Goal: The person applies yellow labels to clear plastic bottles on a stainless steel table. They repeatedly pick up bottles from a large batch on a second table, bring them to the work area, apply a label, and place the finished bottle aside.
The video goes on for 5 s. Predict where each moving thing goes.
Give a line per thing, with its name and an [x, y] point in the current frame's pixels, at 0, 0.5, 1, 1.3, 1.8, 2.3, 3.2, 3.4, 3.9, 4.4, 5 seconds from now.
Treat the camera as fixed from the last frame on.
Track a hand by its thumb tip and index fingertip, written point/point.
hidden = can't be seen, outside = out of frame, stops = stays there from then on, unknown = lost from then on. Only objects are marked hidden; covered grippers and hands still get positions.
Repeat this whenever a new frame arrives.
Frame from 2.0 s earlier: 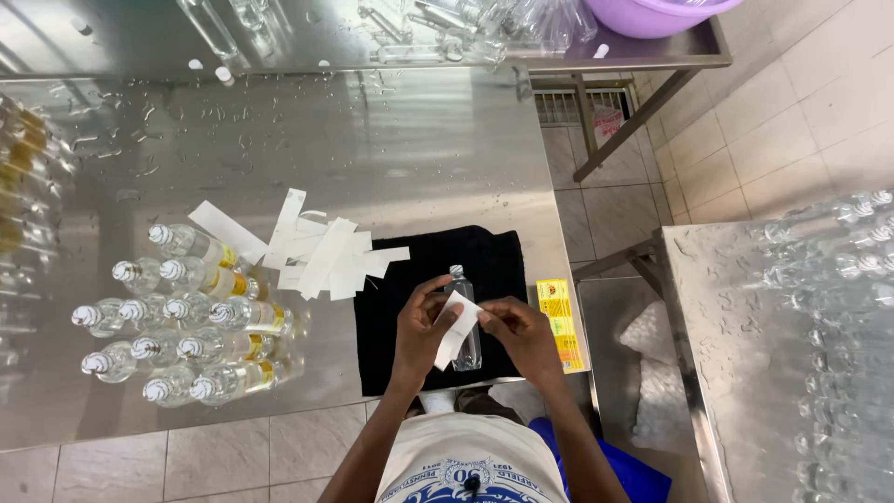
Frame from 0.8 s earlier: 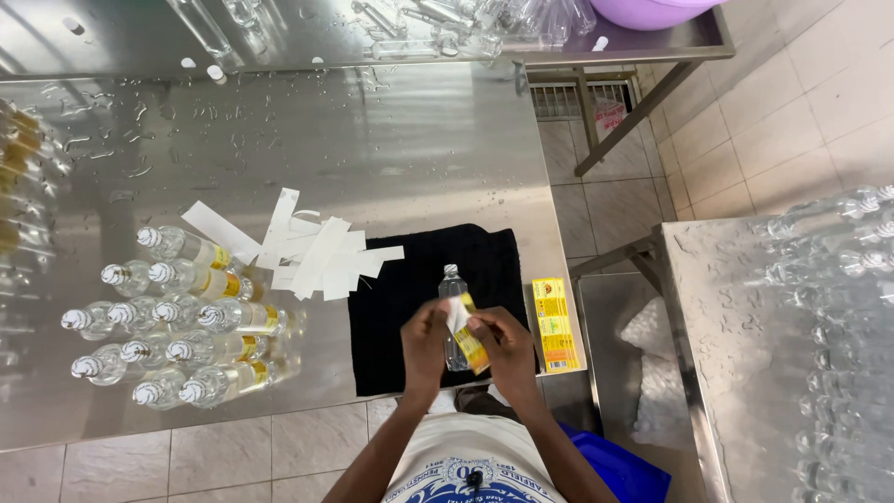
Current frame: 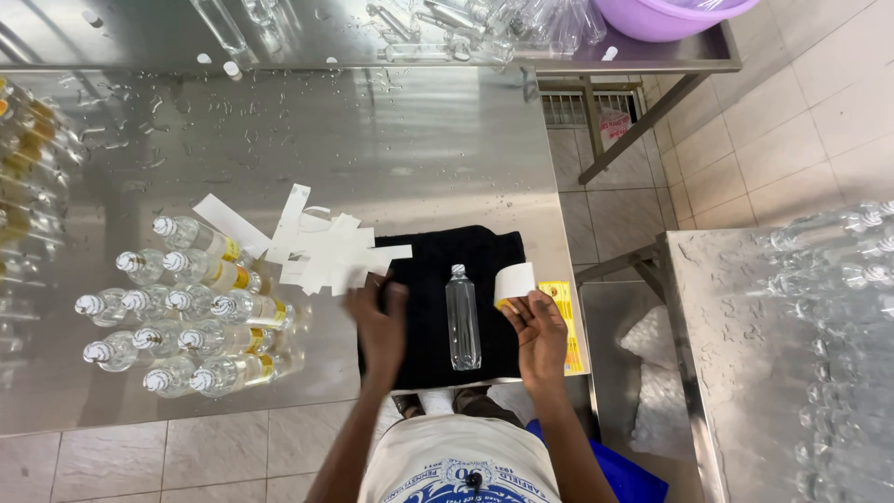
clear plastic bottle: [462, 319] [462, 319] [462, 319] [462, 319] [462, 319] [462, 319] [464, 303] [455, 294] [407, 304] [359, 367] [281, 339]
yellow label: [513, 286] [463, 293] [463, 333] [463, 340] [462, 341] [463, 341] [476, 329] [479, 322] [451, 322] hidden hidden
left hand: [401, 290]/[388, 282] [451, 300]/[452, 298] [450, 339]/[451, 341] [447, 346]/[449, 351] [449, 344]/[450, 348] [448, 349]/[450, 352] [456, 347]/[426, 326] [489, 328]/[447, 310] [436, 315]/[426, 286] [408, 374]/[368, 326] [291, 366]/[205, 391]
right hand: [535, 301]/[532, 295] [483, 319]/[474, 305] [486, 338]/[489, 344] [483, 341]/[488, 345] [484, 341]/[487, 343] [483, 341]/[488, 343] [467, 345]/[501, 326] [466, 347]/[505, 315] [446, 372]/[472, 334] [365, 383]/[378, 328] [277, 373]/[282, 304]

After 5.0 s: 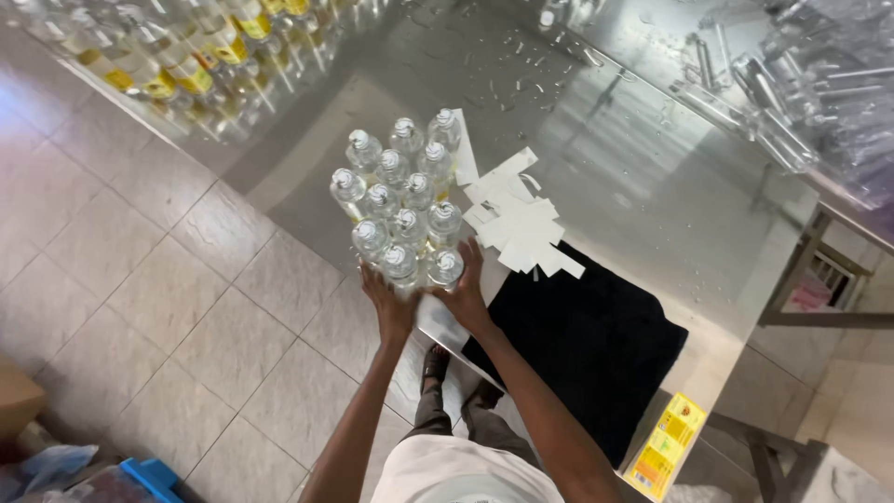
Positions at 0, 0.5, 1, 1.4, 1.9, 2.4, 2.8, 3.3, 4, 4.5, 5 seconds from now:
clear plastic bottle: [446, 268] [420, 239] [381, 230] [381, 230] hidden hidden hidden hidden hidden hidden hidden
cluster of yellow-labelled bottles: [398, 198] [386, 183] stops
long white backing paper strip: [464, 145] [464, 145] [464, 145] [492, 140] [506, 166] stops
clear plastic bottle: hidden hidden hidden hidden hidden hidden outside outside [810, 476] [665, 270] [661, 242]
clear plastic bottle: hidden hidden hidden hidden hidden hidden hidden hidden outside [833, 400] [809, 310]
left hand: [425, 291]/[360, 260] [413, 268]/[350, 241] [496, 268]/[484, 246] [522, 188]/[499, 161] [551, 263]/[557, 254] outside outside outside [758, 463]/[764, 419] [654, 280]/[641, 236] [639, 273]/[632, 227]
right hand: [420, 290]/[461, 240] [404, 262]/[454, 205] [504, 316]/[535, 287] [581, 445]/[604, 434] [587, 500]/[600, 491] outside outside outside outside [766, 377]/[779, 377] [708, 281]/[730, 259]

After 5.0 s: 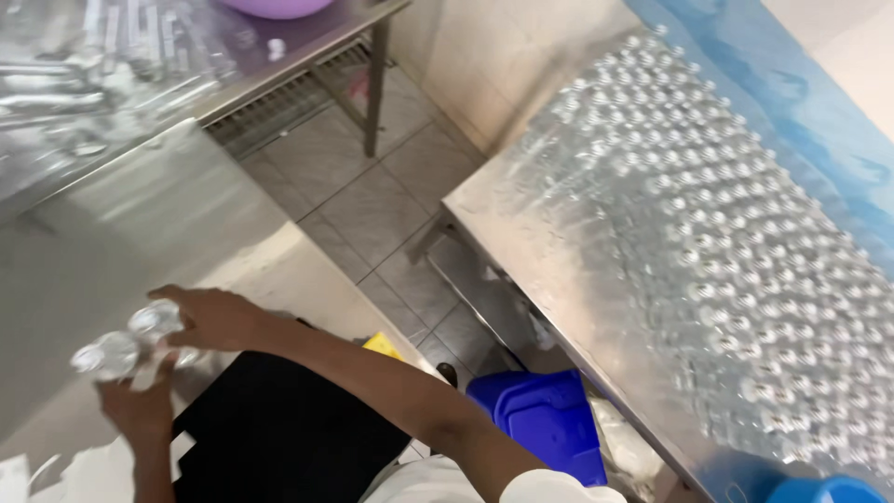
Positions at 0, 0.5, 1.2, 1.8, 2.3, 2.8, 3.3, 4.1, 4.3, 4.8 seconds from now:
clear plastic bottle: [112, 358] hidden hidden hidden hidden hidden [472, 168] [472, 168] [571, 226] [597, 256]
clear plastic bottle: [161, 324] hidden hidden hidden hidden hidden [602, 222] [602, 222] [602, 222] [588, 224]
bunch of four clear bottles: hidden hidden [652, 304] [657, 307] [654, 309] [665, 296] [612, 265] [584, 259] [577, 270] [578, 255]
left hand: [181, 351]/[109, 352] [412, 313]/[400, 304] [625, 282]/[628, 251] [627, 305]/[654, 275] [634, 311]/[659, 271] [648, 310]/[666, 258] [613, 287]/[611, 222] [541, 282]/[524, 262] [544, 279]/[509, 225] [557, 297]/[534, 250]
right hand: [160, 342]/[146, 300] [590, 346]/[598, 337] [655, 336]/[682, 344] [639, 321]/[682, 321] [623, 329]/[677, 322] [635, 311]/[707, 297] [585, 298]/[639, 258] [570, 294]/[615, 254] [562, 304]/[607, 263] [559, 291]/[614, 249]

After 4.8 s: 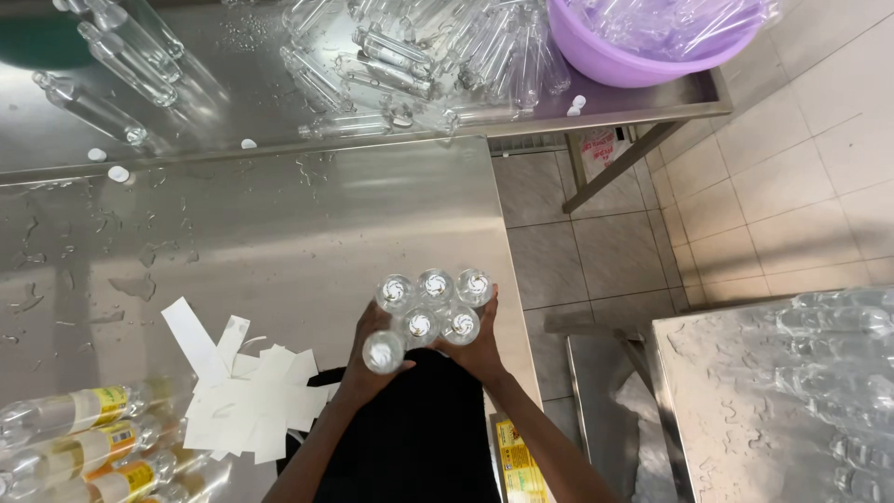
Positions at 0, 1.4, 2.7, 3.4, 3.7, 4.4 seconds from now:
clear plastic bottle: [383, 351] hidden hidden hidden hidden [130, 370]
clear plastic bottle: [395, 293] hidden hidden hidden hidden [103, 336]
bunch of four clear bottles: [447, 306] hidden hidden hidden hidden [170, 304]
bunch of four clear bottles: hidden hidden [709, 315] [703, 332] [629, 306] [252, 368]
right hand: [428, 352]/[498, 290] [614, 368]/[638, 350] [684, 335]/[727, 346] [656, 346]/[684, 337] [552, 346]/[579, 309] [278, 404]/[273, 308]

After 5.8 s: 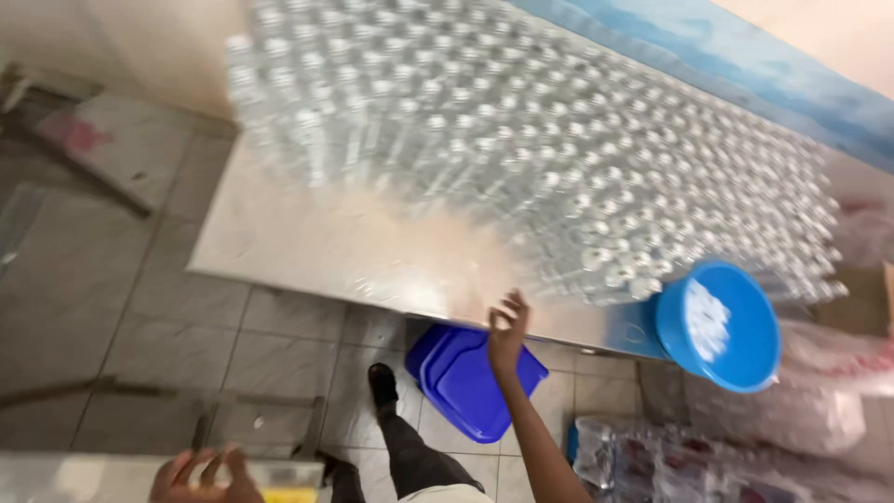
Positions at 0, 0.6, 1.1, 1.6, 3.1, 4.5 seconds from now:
bunch of three clear bottles: hidden [589, 293] [566, 289] [554, 312] [100, 471] hidden
left hand: [221, 443]/[174, 456] [555, 304]/[553, 262] [536, 283]/[537, 252] [533, 310]/[563, 279] outside outside
right hand: [493, 308]/[502, 300] [579, 306]/[646, 308] [560, 315]/[583, 292] [531, 339]/[573, 310] [157, 491]/[91, 415] outside

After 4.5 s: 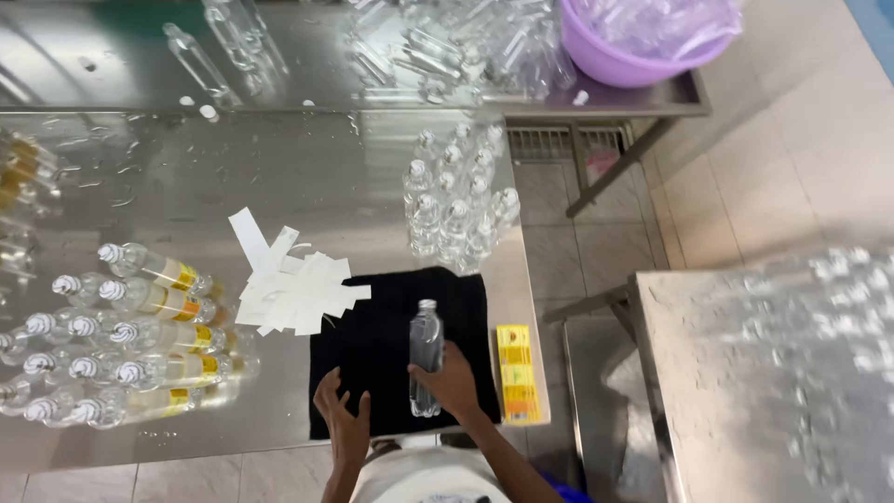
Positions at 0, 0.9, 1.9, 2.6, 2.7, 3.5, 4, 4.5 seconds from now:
clear plastic bottle: [426, 358] [402, 380] stops
yellow label with white backing: hidden [513, 356] [457, 379] [431, 388] [427, 388] [411, 394] [416, 385] [420, 398]
left hand: [365, 391]/[339, 369] [386, 409]/[394, 394] [440, 381]/[440, 373] [404, 385]/[412, 383] [404, 389]/[410, 382] [394, 384]/[402, 378] [392, 378]/[397, 377] [409, 372]/[415, 362]
right hand: [410, 366]/[428, 348] [515, 386]/[518, 383] [447, 395]/[454, 360] [417, 402]/[427, 367] [416, 400]/[426, 368] [402, 395]/[398, 369] [425, 376]/[428, 346] [436, 370]/[429, 368]

